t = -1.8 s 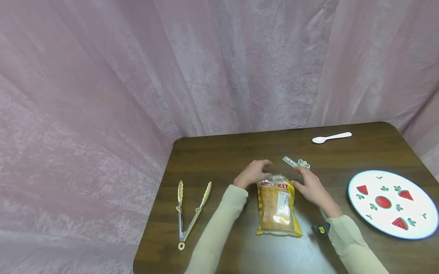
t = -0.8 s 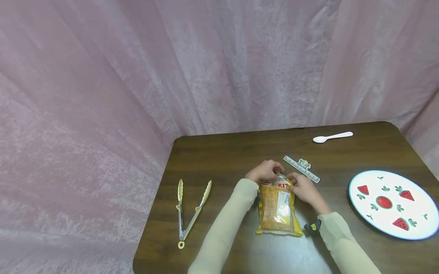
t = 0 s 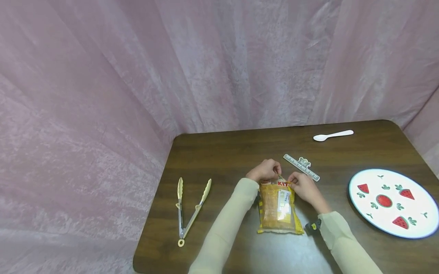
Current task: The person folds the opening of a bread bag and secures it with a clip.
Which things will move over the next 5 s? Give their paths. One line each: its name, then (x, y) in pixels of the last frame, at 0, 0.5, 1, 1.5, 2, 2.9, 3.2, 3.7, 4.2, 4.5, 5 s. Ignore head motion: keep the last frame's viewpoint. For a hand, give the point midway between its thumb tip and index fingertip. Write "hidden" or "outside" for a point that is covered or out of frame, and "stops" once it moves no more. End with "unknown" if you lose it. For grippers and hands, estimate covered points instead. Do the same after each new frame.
right hand: (287, 183) (285, 182) (285, 185) (287, 186) (288, 185) (287, 185) (287, 185) (296, 171) (302, 156) (302, 155) (301, 160)

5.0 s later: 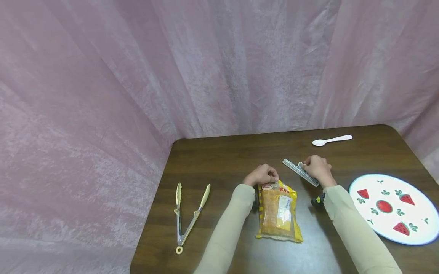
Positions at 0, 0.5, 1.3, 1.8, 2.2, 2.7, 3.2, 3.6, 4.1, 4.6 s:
long white bag clip: (301, 172) (300, 171) (300, 180) (303, 187) (303, 190) (302, 193) stops
right hand: (300, 165) (301, 167) (298, 172) (301, 181) (301, 184) (300, 186) (298, 189) stops

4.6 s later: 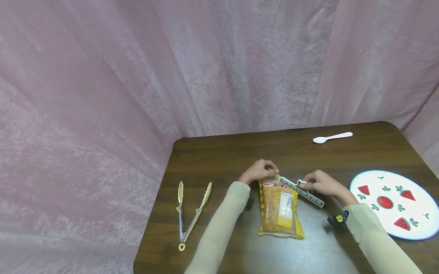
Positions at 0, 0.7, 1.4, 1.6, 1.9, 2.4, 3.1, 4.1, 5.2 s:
left hand: (275, 171) (263, 171) (265, 173) stops
right hand: (299, 188) (299, 187) (299, 185) (297, 185) (296, 183) (297, 181) (297, 178) stops

